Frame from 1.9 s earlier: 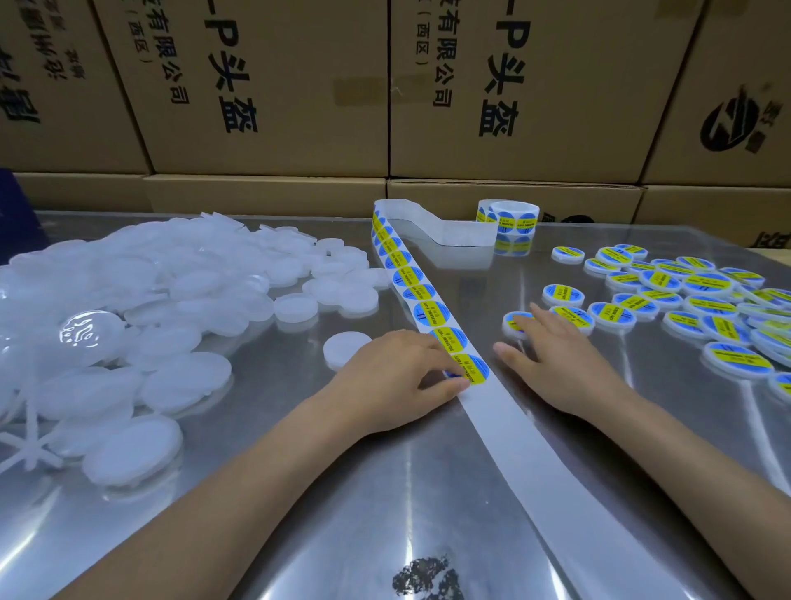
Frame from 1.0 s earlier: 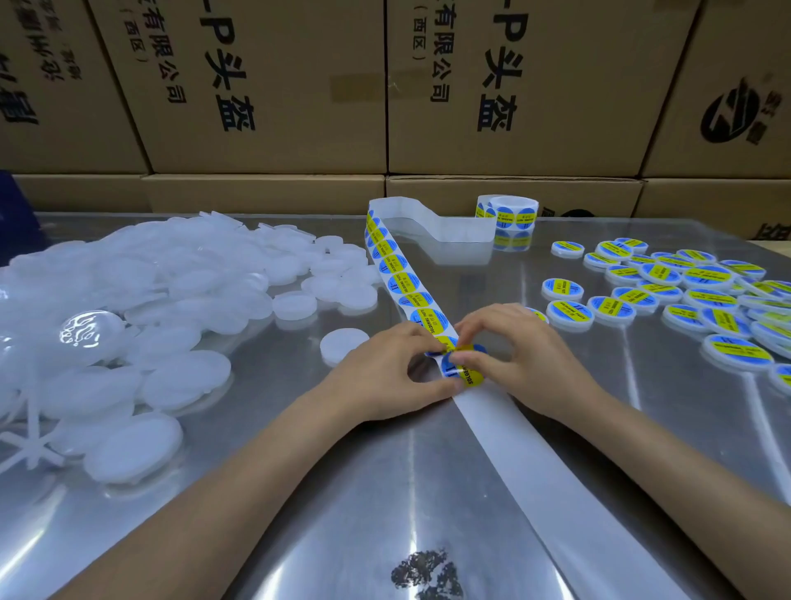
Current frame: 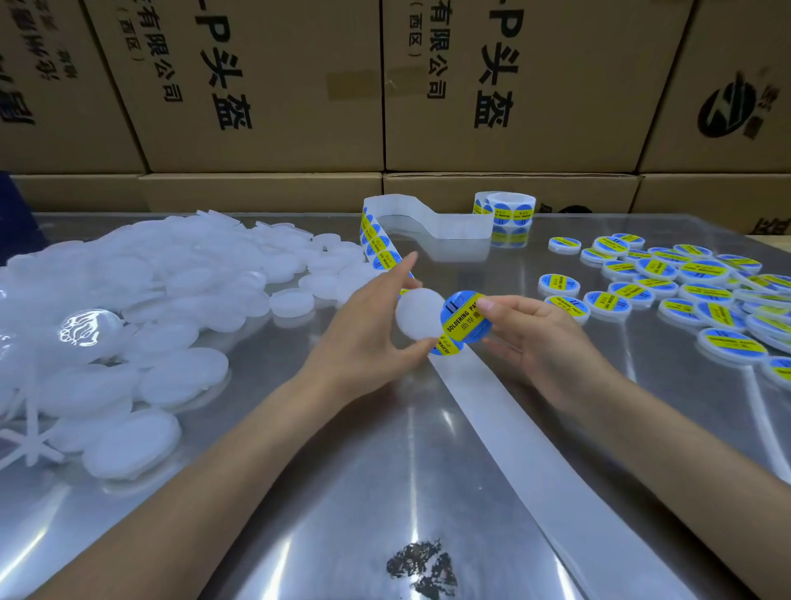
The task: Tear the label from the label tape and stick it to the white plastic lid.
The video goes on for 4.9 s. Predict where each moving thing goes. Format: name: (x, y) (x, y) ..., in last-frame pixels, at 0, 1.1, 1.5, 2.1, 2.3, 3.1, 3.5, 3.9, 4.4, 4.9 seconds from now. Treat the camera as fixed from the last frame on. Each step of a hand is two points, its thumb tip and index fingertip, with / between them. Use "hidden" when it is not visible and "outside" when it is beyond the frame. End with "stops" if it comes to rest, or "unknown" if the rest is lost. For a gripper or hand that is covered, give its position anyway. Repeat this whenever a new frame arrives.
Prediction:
white plastic lid: (421, 314) (462, 318) (459, 316) (468, 314) (480, 324) (473, 323) (477, 354) (488, 334) (537, 325) (585, 316)
white plastic lid: (292, 303) (292, 303) (292, 303) (292, 303) (292, 303) (292, 303) (290, 299) (324, 319) (341, 323) (349, 321)
round blue and yellow label: (465, 317) (461, 317) (460, 316) (468, 314) (479, 325) (473, 320) (477, 352) (488, 332) (537, 323) (585, 314)
labeled plastic lid: (520, 313) (520, 313) (520, 313) (520, 313) (520, 313) (520, 313) (520, 313) (522, 315) (523, 293) (524, 294)
labeled plastic lid: (567, 308) (567, 308) (567, 308) (567, 308) (567, 308) (567, 308) (567, 308) (567, 308) (575, 305) (589, 293)
labeled plastic lid: (607, 304) (607, 304) (607, 304) (607, 304) (607, 304) (607, 304) (607, 304) (607, 304) (623, 309) (634, 313)
left hand: (435, 341)/(419, 256) (479, 343)/(442, 236) (481, 338)/(439, 231) (484, 341)/(452, 242) (504, 353)/(467, 245) (460, 330)/(472, 319) (343, 315)/(310, 321) (351, 320)/(330, 326) (359, 319)/(349, 330) (359, 322)/(354, 332)
right hand: (481, 305)/(462, 307) (478, 305)/(458, 306) (465, 303)/(468, 300) (455, 315)/(456, 288) (462, 291)/(481, 344) (485, 301)/(481, 348) (493, 326)/(500, 332) (469, 335)/(480, 307) (500, 325)/(505, 320) (465, 337)/(445, 329)

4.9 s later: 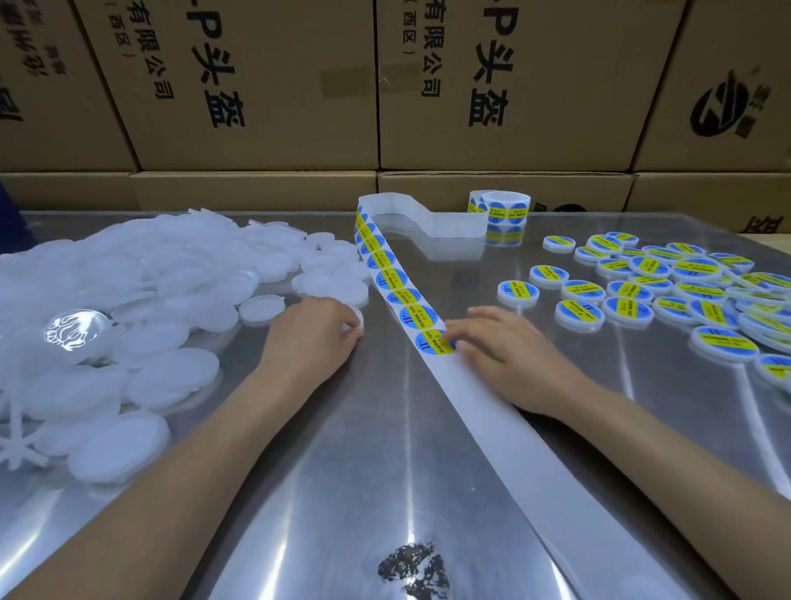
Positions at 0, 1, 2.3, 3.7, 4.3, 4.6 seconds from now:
label tape strip: (450, 365) (437, 374) (460, 383) stops
white plastic lid: (342, 320) (350, 319) (353, 318) (450, 322) stops
round blue and yellow label: (435, 343) (433, 352) (448, 327) (450, 322) stops
left hand: (353, 321)/(348, 331) (431, 366)/(432, 341) (354, 317)/(363, 321) (429, 308)/(431, 315) (432, 308)/(434, 316) (431, 304)/(431, 309)
right hand: (459, 336)/(439, 328) (431, 361)/(426, 331) (457, 315)/(453, 322) (461, 308)/(447, 312) (461, 306)/(453, 311) (459, 310)/(458, 302)

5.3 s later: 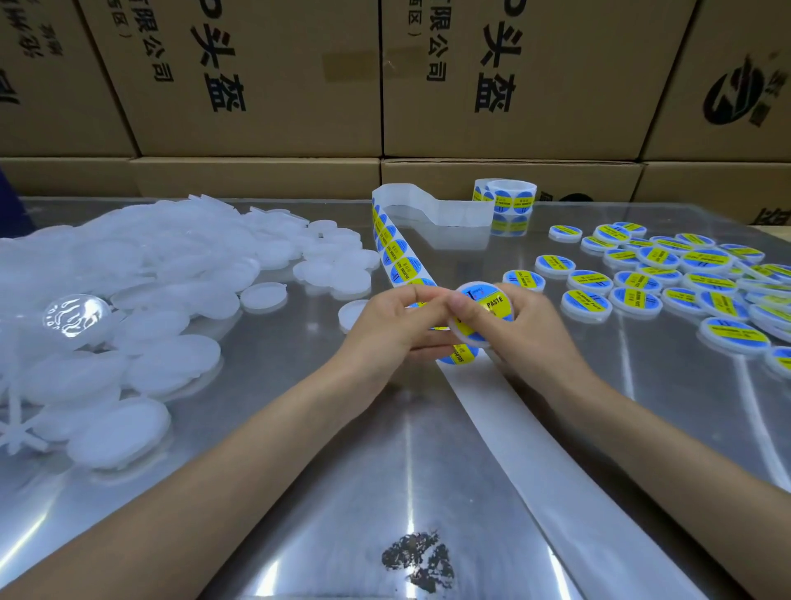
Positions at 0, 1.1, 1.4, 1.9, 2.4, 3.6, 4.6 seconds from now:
label tape strip: (466, 372) (466, 372) (466, 372) (466, 372) (468, 370) (463, 370) (454, 354)
white plastic lid: (480, 313) (450, 318) (456, 318) (455, 330) (491, 339) (548, 305) (548, 305)
round blue and yellow label: (481, 310) (450, 318) (456, 318) (455, 329) (491, 336) (548, 303) (548, 303)
round blue and yellow label: (457, 351) (457, 351) (457, 351) (457, 351) (453, 349) (454, 342) (450, 314)
left hand: (458, 296)/(465, 302) (439, 278)/(441, 304) (463, 294)/(473, 289) (438, 285)/(468, 300) (459, 357)/(452, 334) (456, 360)/(449, 319) (382, 303)/(369, 313)
right hand: (449, 291)/(462, 318) (463, 286)/(449, 338) (454, 291)/(463, 328) (469, 283)/(465, 346) (489, 300)/(494, 306) (446, 349)/(450, 322) (462, 300)/(458, 308)

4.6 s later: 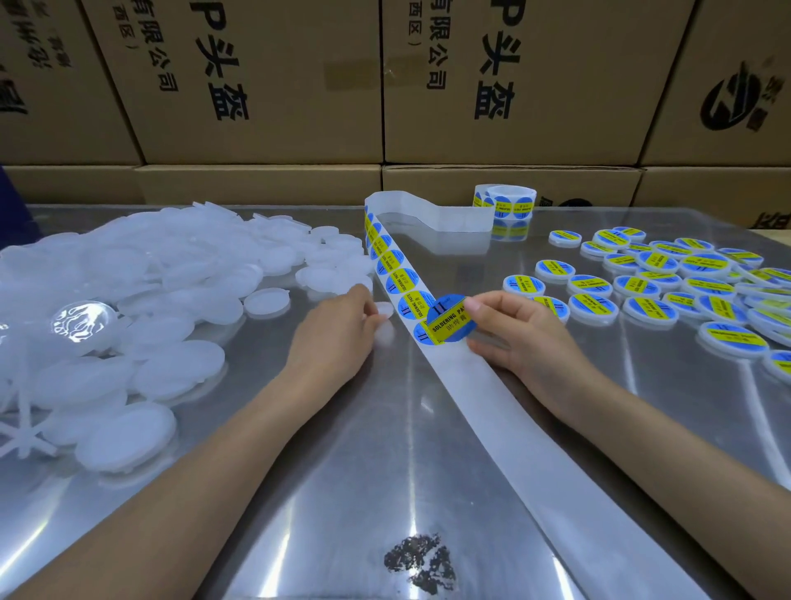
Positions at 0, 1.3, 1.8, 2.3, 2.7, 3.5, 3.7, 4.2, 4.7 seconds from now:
white plastic lid: (593, 308) (593, 308) (593, 308) (593, 308) (593, 308) (593, 308) (593, 308) (593, 308) (625, 302)
white plastic lid: (546, 309) (546, 309) (546, 309) (546, 309) (546, 309) (546, 309) (546, 309) (562, 300) (574, 293)
white plastic lid: (371, 310) (459, 314) (459, 313) (466, 311) (479, 320) (469, 339) (466, 338) (498, 336) (555, 308)
white plastic lid: (267, 302) (267, 302) (267, 302) (267, 302) (267, 302) (267, 302) (267, 302) (266, 302) (359, 316)
round blue and yellow label: (593, 306) (593, 306) (593, 306) (593, 306) (593, 306) (593, 306) (593, 306) (593, 306) (625, 299)
round blue and yellow label: (546, 307) (546, 307) (546, 307) (546, 307) (546, 307) (546, 307) (546, 307) (562, 297) (574, 290)
round blue and yellow label: (450, 319) (462, 314) (461, 313) (468, 311) (479, 320) (469, 339) (466, 338) (498, 333) (555, 305)
left hand: (383, 308)/(371, 319) (436, 292)/(459, 300) (456, 314)/(447, 306) (457, 300)/(459, 296) (480, 303)/(488, 305) (448, 296)/(450, 349) (445, 299)/(453, 340) (343, 310)/(299, 302) (373, 315)/(361, 319)
right hand: (462, 305)/(458, 313) (480, 297)/(459, 300) (467, 299)/(471, 299) (449, 319)/(468, 287) (493, 273)/(499, 353) (468, 284)/(477, 366) (477, 283)/(463, 355) (502, 316)/(509, 301) (517, 320)/(542, 304)

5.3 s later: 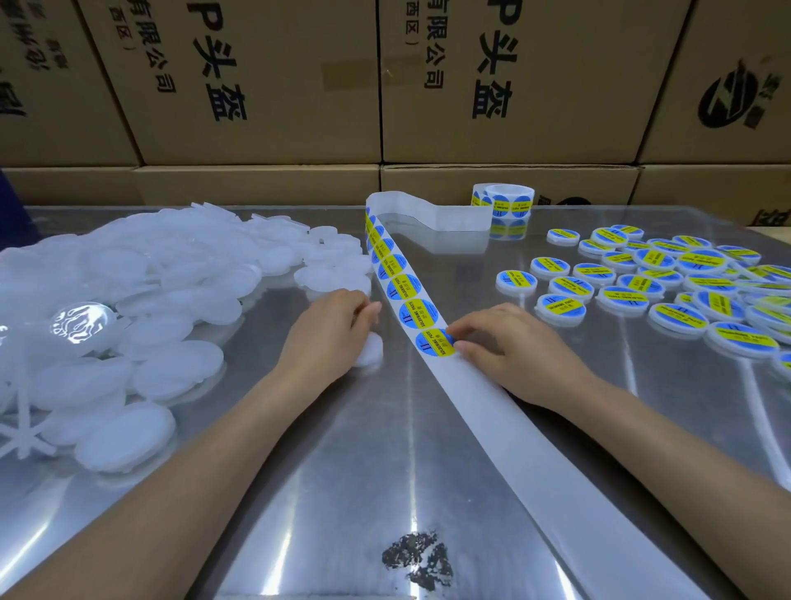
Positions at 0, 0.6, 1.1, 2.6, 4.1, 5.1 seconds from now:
white plastic lid: (360, 349) hidden hidden (398, 322) (447, 327) (458, 329)
round blue and yellow label: (435, 343) (438, 344) (443, 344) (447, 319) (449, 324) (459, 329)
left hand: (372, 299)/(363, 322) (445, 357)/(439, 328) (446, 358)/(448, 335) (417, 344)/(406, 292) (466, 348)/(451, 263) (479, 357)/(461, 259)
right hand: (457, 338)/(445, 328) (439, 352)/(427, 312) (446, 335)/(436, 320) (465, 303)/(450, 310) (456, 301)/(446, 310) (444, 305)/(454, 354)

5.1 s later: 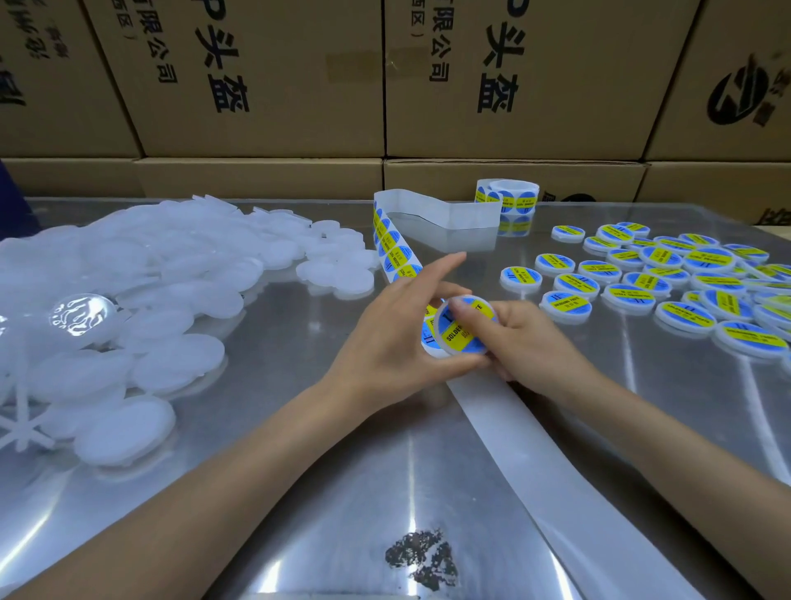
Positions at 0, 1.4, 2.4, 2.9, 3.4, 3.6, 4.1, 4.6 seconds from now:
label tape strip: (466, 376) (466, 376) (450, 373) (451, 368) (459, 370) (463, 371) (468, 377) (458, 351)
white plastic lid: (465, 325) (498, 326) (530, 293) (530, 293) (530, 293) (530, 293) (530, 293) hidden
round blue and yellow label: (465, 325) (498, 322) (530, 291) (530, 291) (530, 291) (530, 291) (530, 291) hidden
round blue and yellow label: (441, 335) (441, 335) (445, 351) (446, 344) (449, 347) (451, 347) (452, 334) (464, 304)
left hand: (484, 354)/(468, 254) (387, 306)/(356, 277) (451, 355)/(433, 311) (445, 348)/(437, 338) (457, 364)/(455, 326) (457, 364)/(456, 322) (455, 366)/(451, 328) (428, 344)/(420, 293)
right hand: (450, 301)/(458, 351) (494, 304)/(488, 306) (443, 348)/(430, 314) (446, 340)/(441, 324) (449, 341)/(441, 323) (450, 338)/(442, 323) (436, 325)/(457, 340) (471, 290)/(474, 304)

